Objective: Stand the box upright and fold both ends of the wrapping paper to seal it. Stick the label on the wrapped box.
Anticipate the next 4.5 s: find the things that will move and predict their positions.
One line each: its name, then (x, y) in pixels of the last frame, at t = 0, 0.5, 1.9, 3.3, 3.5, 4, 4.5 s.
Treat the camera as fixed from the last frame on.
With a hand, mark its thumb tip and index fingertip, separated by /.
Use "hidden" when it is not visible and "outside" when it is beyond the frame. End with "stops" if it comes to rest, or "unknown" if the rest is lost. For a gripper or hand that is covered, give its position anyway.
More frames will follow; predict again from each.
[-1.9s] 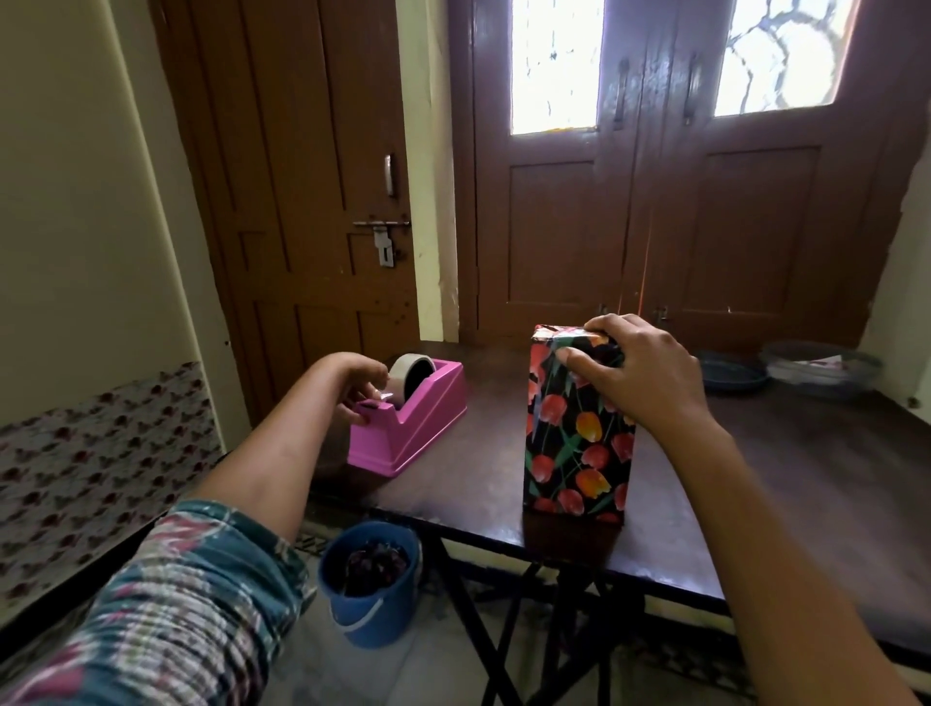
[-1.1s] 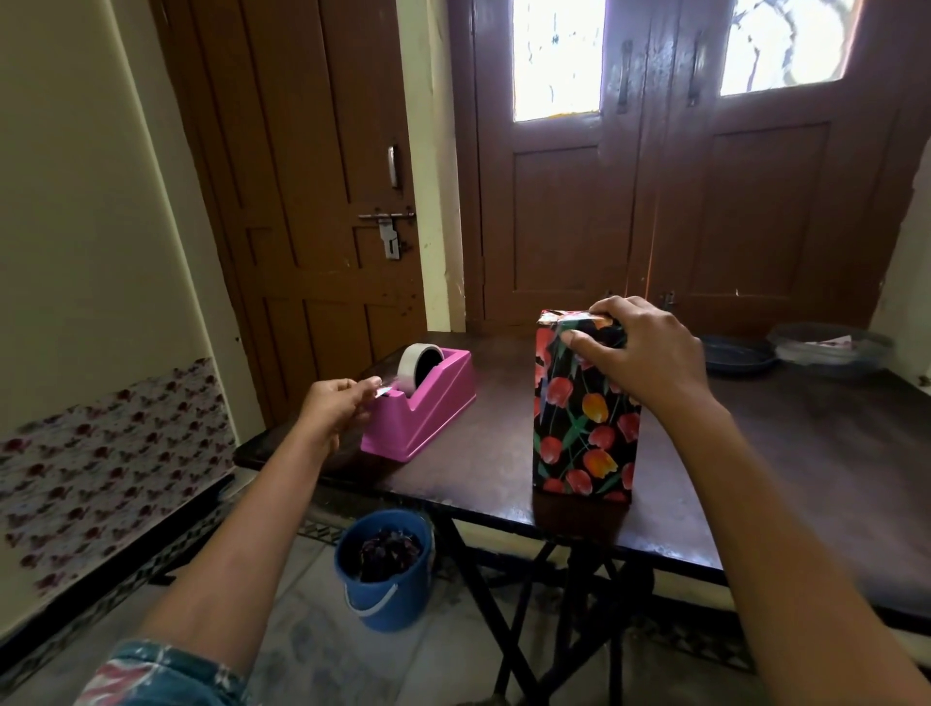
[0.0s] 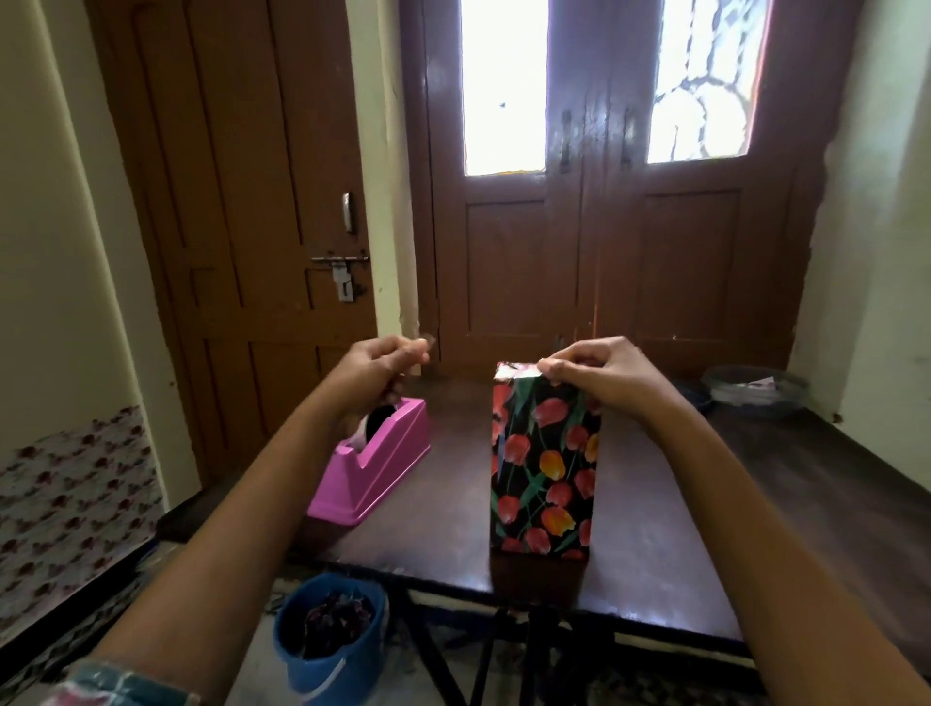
box wrapped in tulip paper: (544, 463) (528, 482) (522, 478) (547, 402) (538, 465) (534, 478) (548, 471)
strip of clear tape: (426, 346) (547, 361) hidden hidden hidden hidden hidden
left hand: (426, 345)/(426, 363) (548, 353)/(531, 366) (478, 389)/(480, 405) (518, 435)/(518, 370) (512, 497)/(525, 439) (518, 461)/(526, 464) (550, 426)/(552, 404)
right hand: (537, 362)/(543, 368) (528, 371)/(564, 345) (516, 373)/(563, 336) (566, 391)/(566, 402) (556, 481)/(567, 453) (546, 470)/(568, 439) (563, 443)/(548, 464)

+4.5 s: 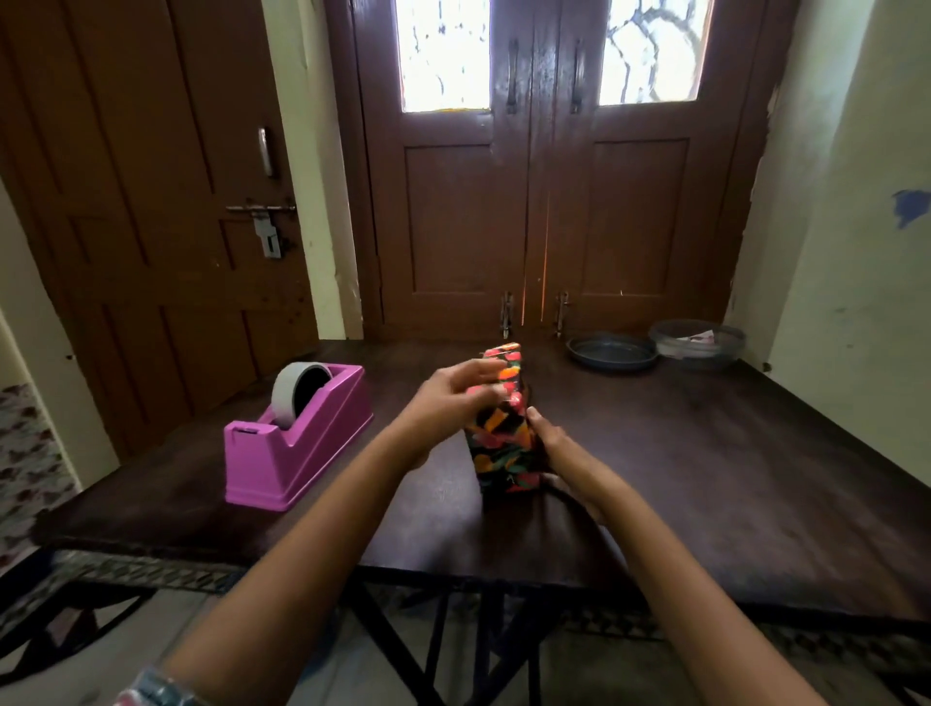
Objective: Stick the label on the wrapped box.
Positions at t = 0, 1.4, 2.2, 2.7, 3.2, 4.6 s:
round clear plastic container: (695, 342) (695, 342) (695, 342) (710, 340) (728, 365) (721, 395)
left hand: (506, 386)/(508, 362) (462, 415)/(477, 395) (698, 357)/(692, 338) (708, 364)/(704, 330) (716, 395)/(716, 365) (724, 330)/(722, 328)
right hand: (520, 403)/(504, 425) (510, 428)/(518, 403) (739, 398)/(762, 376) (734, 412)/(749, 393) (757, 390)/(790, 370) (771, 380)/(789, 371)

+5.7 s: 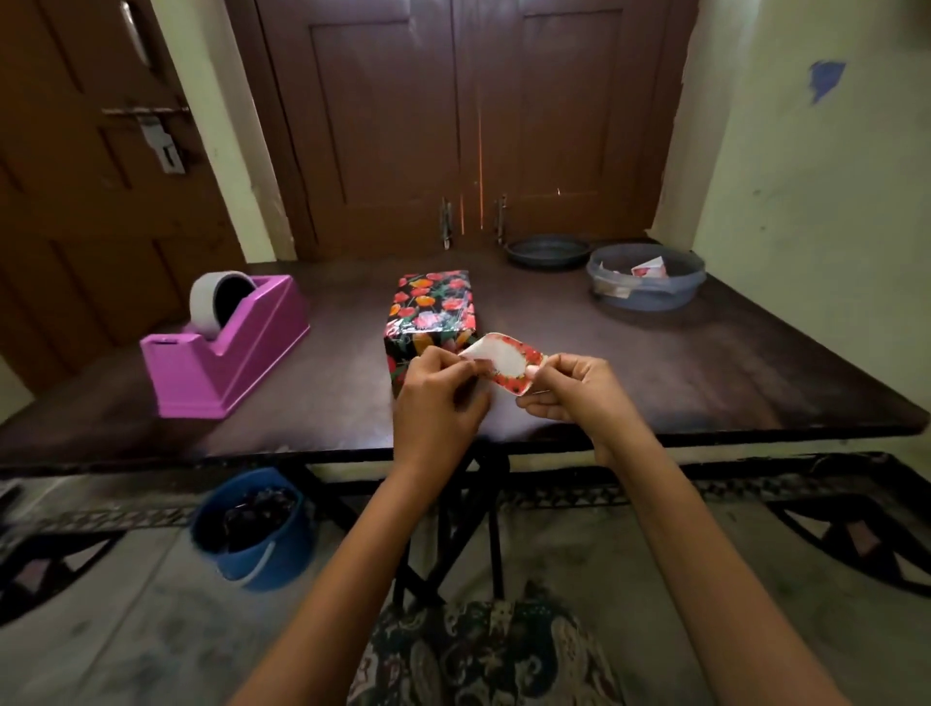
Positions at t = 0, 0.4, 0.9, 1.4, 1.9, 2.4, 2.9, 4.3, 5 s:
red and white gift label: (503, 360) (519, 331) (533, 317) (537, 320) (539, 325) (531, 335) (458, 278) (494, 282) (452, 273)
white backing paper: hidden hidden hidden hidden hidden (544, 333) (569, 333) (541, 307) (541, 307)
left hand: (489, 380)/(485, 360) (525, 360)/(523, 350) (542, 335)/(547, 323) (547, 345)/(546, 323) (545, 345)/(549, 324) (524, 338)/(533, 334) (438, 271)/(455, 267) (451, 291)/(461, 295) (421, 269)/(414, 262)
right hand: (529, 367)/(523, 377) (536, 346)/(534, 351) (550, 339)/(540, 344) (554, 337)/(548, 335) (554, 338)/(548, 336) (548, 340)/(541, 341) (597, 328)/(597, 345) (515, 261)/(511, 249) (474, 264)/(478, 265)

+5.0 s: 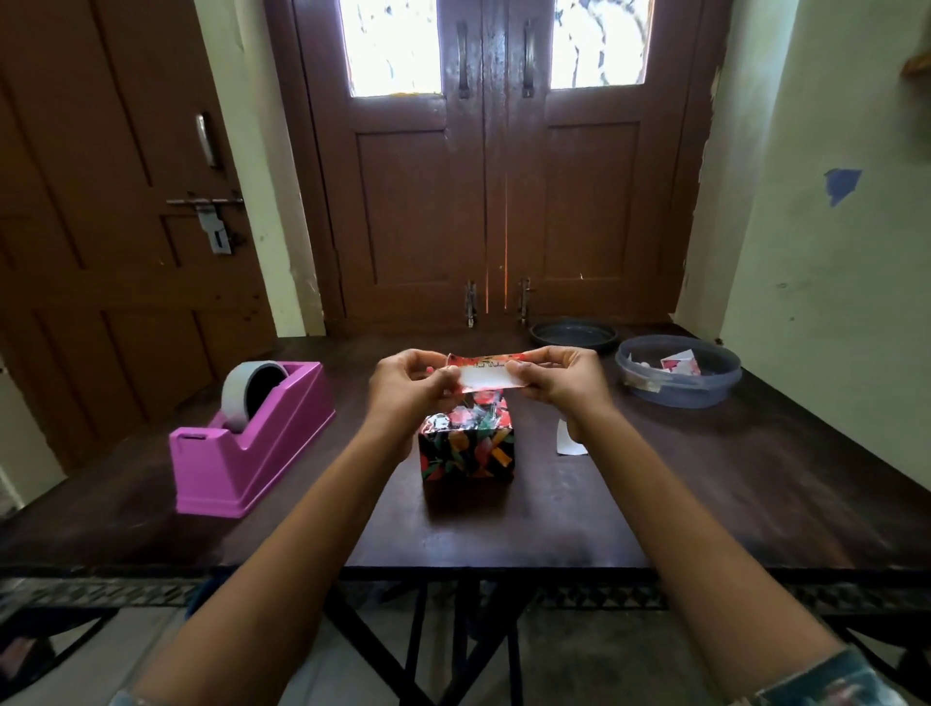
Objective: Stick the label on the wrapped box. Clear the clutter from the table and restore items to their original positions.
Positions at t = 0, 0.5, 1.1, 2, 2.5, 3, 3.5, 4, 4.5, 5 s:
box wrapped in tulip paper: (465, 434) (465, 434) (465, 434) (465, 434) (468, 428) (469, 428) (467, 424) (458, 407) stops
red and white gift label: (486, 374) (463, 346) (460, 363) (462, 370) (462, 370) (457, 371) (466, 372) stops
left hand: (456, 371)/(449, 363) (445, 342)/(436, 347) (440, 363)/(434, 363) (431, 369)/(429, 374) (450, 380)/(436, 380) (448, 347)/(434, 366) (441, 354)/(437, 374) (465, 331)/(464, 333) (603, 332)/(603, 333) (584, 354)/(581, 333)
right hand: (509, 367)/(512, 366) (483, 347)/(490, 343) (481, 356)/(483, 354) (493, 358)/(497, 377) (475, 373)/(491, 378) (471, 352)/(499, 366) (489, 358)/(490, 374) (561, 344)/(555, 350) (720, 371)/(730, 352) (711, 380)/(720, 359)

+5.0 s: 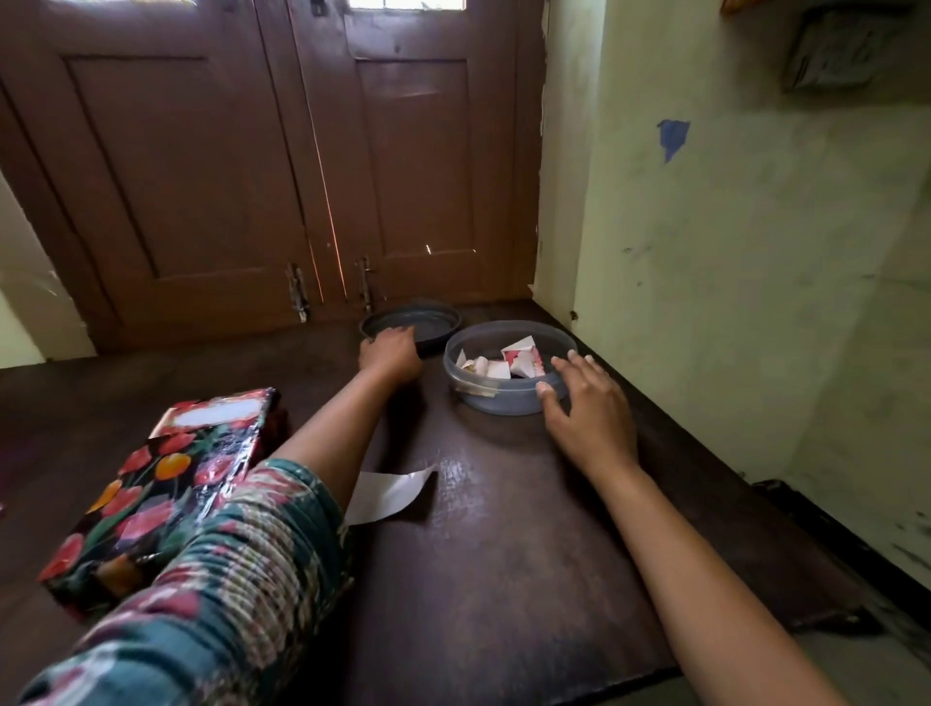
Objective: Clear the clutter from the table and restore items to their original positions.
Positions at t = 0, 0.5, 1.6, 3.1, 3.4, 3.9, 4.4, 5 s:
round clear plastic container: (508, 367) (508, 364) (505, 371) (496, 381) (493, 409) (504, 390) (495, 360) (493, 325)
dark round lid: (416, 325) (406, 337) (506, 338) (498, 343) (504, 350) (507, 344) (499, 325) (495, 295)
left hand: (410, 353)/(409, 324) (406, 349)/(399, 339) (470, 331)/(442, 343) (433, 339)/(419, 328) (312, 376)/(303, 345) (417, 416)/(447, 346) (449, 391)/(473, 331) (464, 343)/(475, 295)
right hand: (543, 379)/(555, 349) (544, 375)/(554, 347) (546, 322)/(572, 342) (530, 331)/(564, 312) (468, 383)/(511, 348) (506, 407)/(535, 343) (504, 386)/(518, 328) (503, 345)/(509, 294)

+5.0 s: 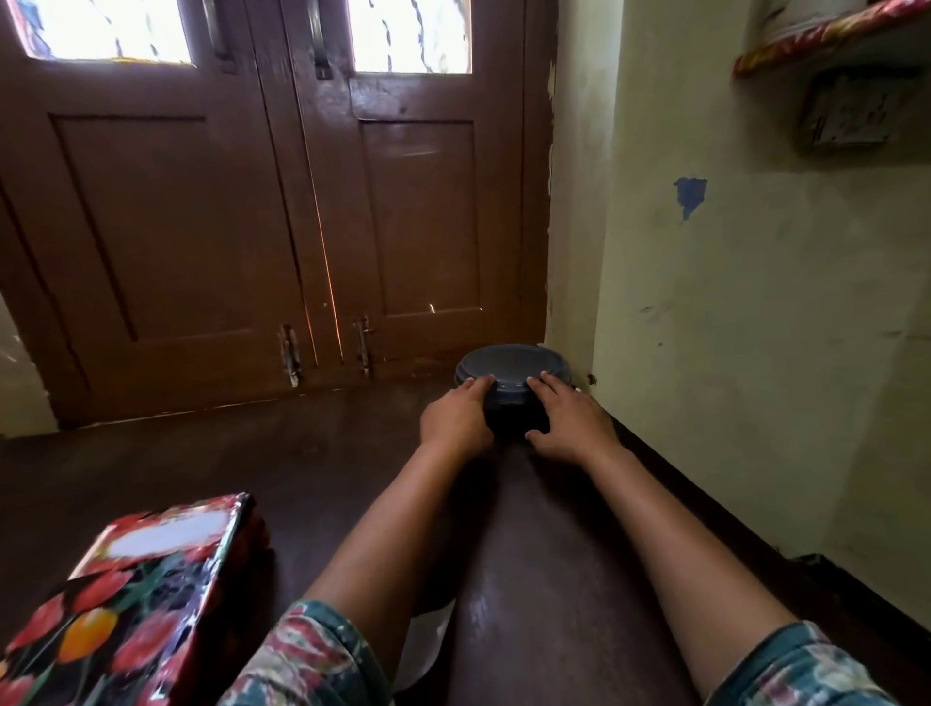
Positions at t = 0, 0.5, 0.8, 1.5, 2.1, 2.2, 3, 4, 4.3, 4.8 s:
box wrapped in tulip paper: (131, 611) (131, 611) (131, 611) (131, 611) (131, 611) (131, 611) (131, 611) (131, 611) (131, 611) (121, 677)
left hand: (479, 423)/(490, 367) (484, 428)/(475, 367) (431, 493)/(408, 409) unknown
right hand: (525, 425)/(529, 365) (521, 422)/(545, 371) (500, 504)/(534, 425) unknown

